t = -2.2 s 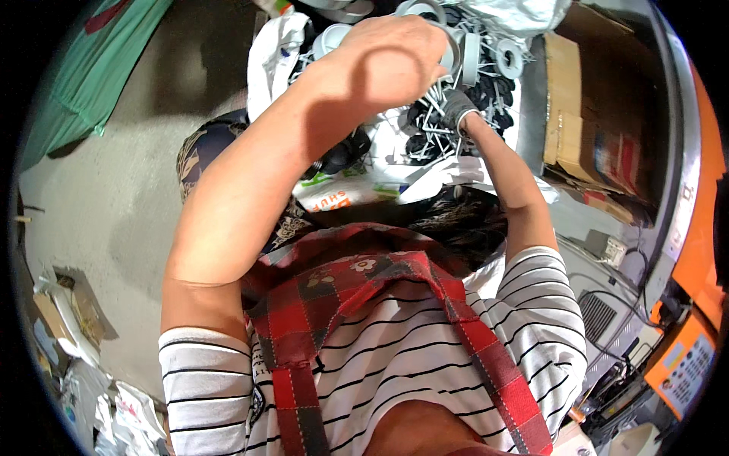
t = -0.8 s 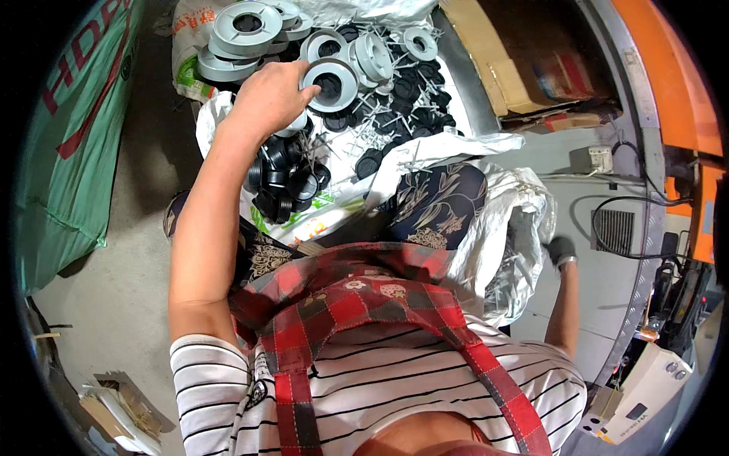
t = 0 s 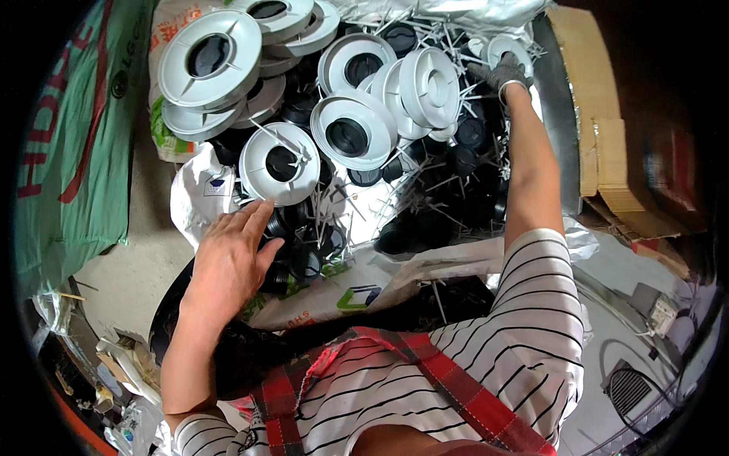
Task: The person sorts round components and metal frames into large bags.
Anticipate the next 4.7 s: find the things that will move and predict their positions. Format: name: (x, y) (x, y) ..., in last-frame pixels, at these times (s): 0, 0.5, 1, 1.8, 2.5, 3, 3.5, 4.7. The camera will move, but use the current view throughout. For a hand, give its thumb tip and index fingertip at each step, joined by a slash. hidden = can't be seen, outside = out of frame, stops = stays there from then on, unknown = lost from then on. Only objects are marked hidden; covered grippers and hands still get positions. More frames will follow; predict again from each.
grey disc with black cap: (352, 132) (355, 143) (309, 199) (282, 201) (278, 237) stops
grey plastic ring disc: (507, 57) (434, 52) (375, 168) (353, 231) stops
bunch of grey plastic sprues: hidden hidden hidden (401, 115) (416, 125) (613, 242) hidden hidden
left hand: (271, 244)/(266, 202) (287, 247)/(289, 207) (307, 248)/(308, 212) (317, 260)/(324, 221) (305, 271)/(282, 255) (308, 267)/(290, 247) (306, 276)/(290, 254) (293, 272)/(293, 240)
right hand: (470, 69)/(512, 54) (414, 87)/(440, 63) (372, 240)/(379, 207) (383, 153)/(392, 126) (400, 153)/(401, 135) (591, 278)/(594, 237) (574, 348)/(575, 345) (498, 152)/(500, 146)

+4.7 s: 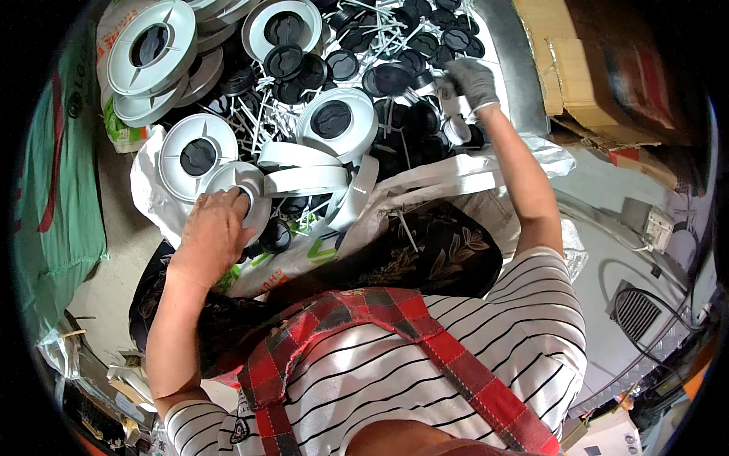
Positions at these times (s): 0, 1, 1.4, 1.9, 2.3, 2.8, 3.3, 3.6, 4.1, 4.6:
bunch of grey plastic sprues: hidden (347, 69) (391, 11) (381, 48) (364, 67) (355, 78) (628, 182) hidden hidden hidden
left hand: (248, 233)/(243, 201) (259, 242)/(255, 199) (262, 247)/(254, 204) (261, 255)/(255, 205) (267, 248)/(262, 203) (274, 249)/(271, 213) (248, 213)/(237, 189) (231, 207)/(223, 182) (245, 213)/(245, 173) (230, 191)/(224, 154)
right hand: (442, 80)/(444, 75) (351, 91)/(352, 87) (386, 29)/outside (385, 70)/(382, 45) (343, 96)/(348, 88) (361, 81)/(355, 79) (598, 205)/(596, 184) (557, 304)/(568, 300) (402, 208)/(418, 164) (439, 105)/(463, 78)

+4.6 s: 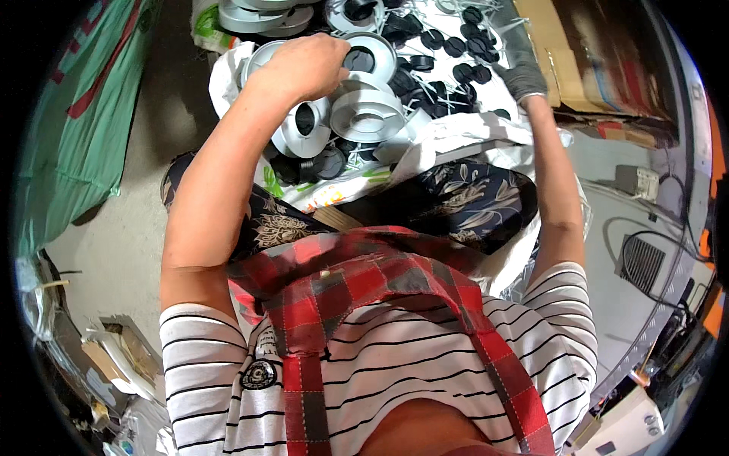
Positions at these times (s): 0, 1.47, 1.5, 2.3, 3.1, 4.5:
grey plastic ring disc: (367, 115) (279, 5) (283, 3) (335, 69) (263, 75) (251, 71)
grey plastic ring disc: hidden (336, 66) (336, 66) hidden (354, 55) (322, 55)
black threaded cap: hidden (330, 157) (330, 157) (356, 67) hidden hidden
left hand: (336, 73)/(336, 50) (289, 15)/(277, 18) (290, 16)/(279, 24) (329, 35)/(346, 43) (317, 93)/(298, 46) (333, 21)/(351, 27)
right hand: (477, 65)/(490, 55) (339, 147)/(352, 127) (336, 154)/(351, 133) (353, 98)/(353, 31) (356, 79)/(367, 45) (360, 71)/(367, 19)

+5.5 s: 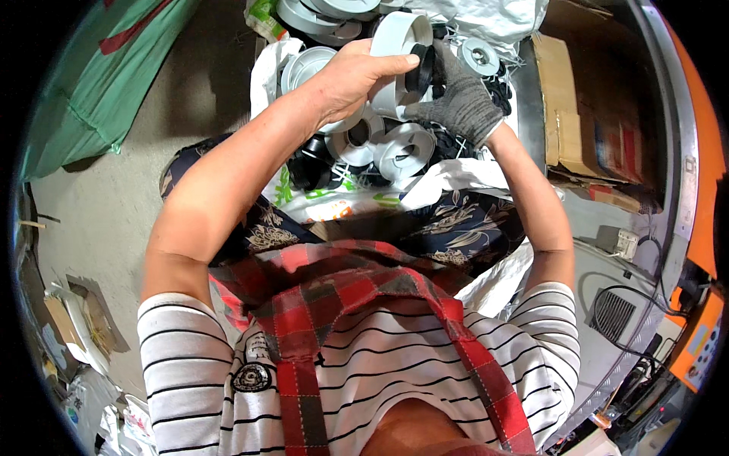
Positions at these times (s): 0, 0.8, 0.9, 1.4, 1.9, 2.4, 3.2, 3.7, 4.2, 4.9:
grey plastic ring disc: (400, 65) (351, 69) (359, 55) (359, 55) (359, 55) (359, 55) (359, 55) (359, 55) (359, 59) (346, 81)
grey plastic ring disc: (404, 152) (392, 153) (396, 152) (438, 34) (370, 0) (427, 62) (402, 22) outside hidden hidden
stack of grey capped discs: (327, 14) (327, 14) (327, 14) (327, 14) (327, 14) (327, 14) (327, 14) (327, 14) (327, 14) outside
black threaded cap: (420, 68) (361, 69) (355, 70) hidden hidden hidden hidden hidden (358, 56) (347, 81)
black threaded cap: hidden hidden hidden hidden (432, 84) (435, 66) (427, 51) hidden hidden hidden
left hand: (416, 61)/(421, 55) (373, 102)/(364, 78) (381, 123)/(378, 96) (409, 87)/(398, 68) (386, 29)/(374, 37) (420, 44)/(427, 56) (430, 56)/(423, 58) (401, 40)/outside (373, 97)/(383, 64) (290, 12)/(289, 27)
right hand: (407, 91)/(423, 57) (400, 146)/(390, 126) (407, 150)/(401, 132) (435, 66)/(440, 65) (427, 85)/(437, 84) (428, 95)/(438, 41) (427, 64)/(410, 64) (447, 71)/(444, 71) (391, 91)/(384, 70) (449, 30)/(431, 27)

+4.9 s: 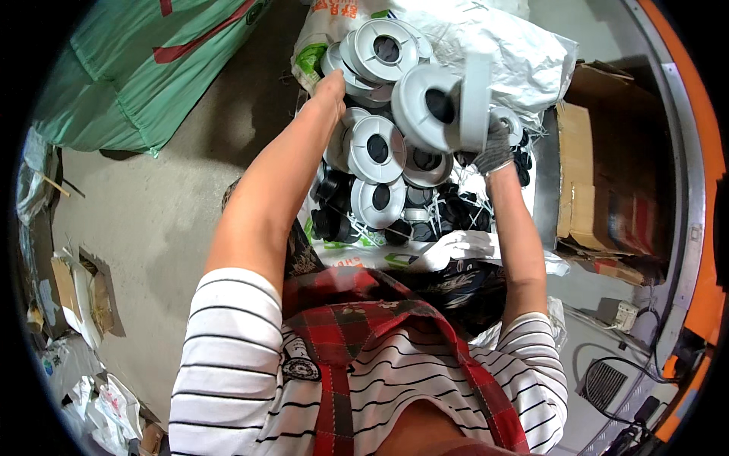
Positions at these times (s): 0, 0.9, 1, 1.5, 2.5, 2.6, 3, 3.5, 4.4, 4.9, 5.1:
grey disc with black cap: (431, 105) (431, 105) (431, 105) (431, 105) (431, 105) (431, 105) (431, 105) (431, 105) (472, 157) (432, 199) (465, 225)
grey disc with black cap: (426, 162) (426, 162) (426, 162) (426, 162) (426, 162) (426, 162) (426, 162) (426, 162) (426, 162) (437, 180) (442, 188)
grey plastic ring disc: (376, 148) (376, 148) (376, 148) (376, 148) (376, 148) (376, 148) (376, 148) (376, 148) (376, 148) (398, 152) (406, 153)
small grey ring disc: (507, 125) (507, 125) (507, 125) (507, 125) (507, 125) (507, 125) (507, 125) (507, 125) (507, 125) (590, 211) (531, 220)
stack of grey capped discs: (410, 80) (456, 0) outside hidden hidden hidden hidden hidden hidden hidden hidden
stack of grey capped discs: hidden hidden hidden hidden (417, 48) (417, 48) (417, 48) (382, 80) (382, 75) (378, 144) (379, 143)
left hand: (336, 69)/(334, 82) (371, 61)/(380, 65) (382, 56)/(389, 63) unknown
right hand: (477, 109)/(461, 104) (475, 63)/(464, 64) (494, 78)/(480, 80) unknown

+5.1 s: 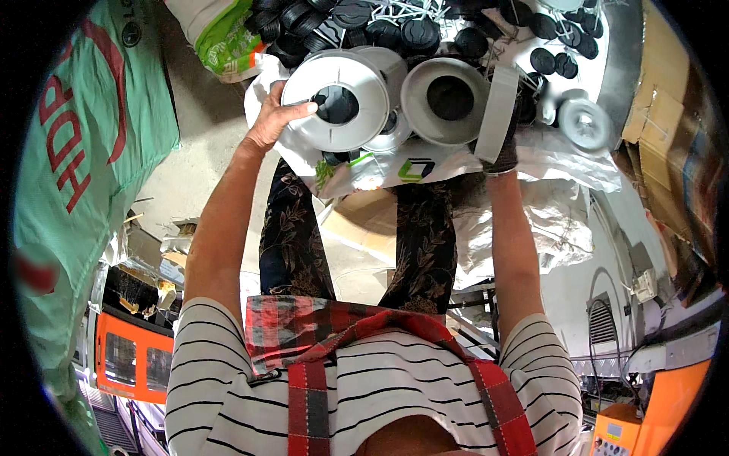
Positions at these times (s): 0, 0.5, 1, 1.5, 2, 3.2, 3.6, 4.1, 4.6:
grey disc with black cap: (497, 114) (491, 112) (450, 75) (437, 42) (650, 345) hidden hidden hidden hidden
grey disc with black cap: (445, 100) (427, 100) (407, 78) (392, 63) (568, 447) hidden hidden hidden hidden
grey plastic ring disc: (385, 74) (356, 116) hidden hidden hidden hidden hidden hidden hidden
small grey ring disc: (584, 123) (559, 105) (559, 105) (559, 105) hidden hidden hidden hidden hidden
stack of grey capped discs: (336, 101) (323, 119) (401, 157) (416, 163) (394, 390) hidden hidden hidden hidden
left hand: (316, 105)/(305, 81) (301, 130)/(316, 120) (385, 154)/(373, 129) (396, 163)/(380, 130) (368, 377)/(356, 296) unknown
right hand: (499, 117)/(488, 102) (485, 119)/(474, 103) (488, 78)/(473, 66) (465, 52)/(454, 41) (647, 313)/(693, 277) unknown

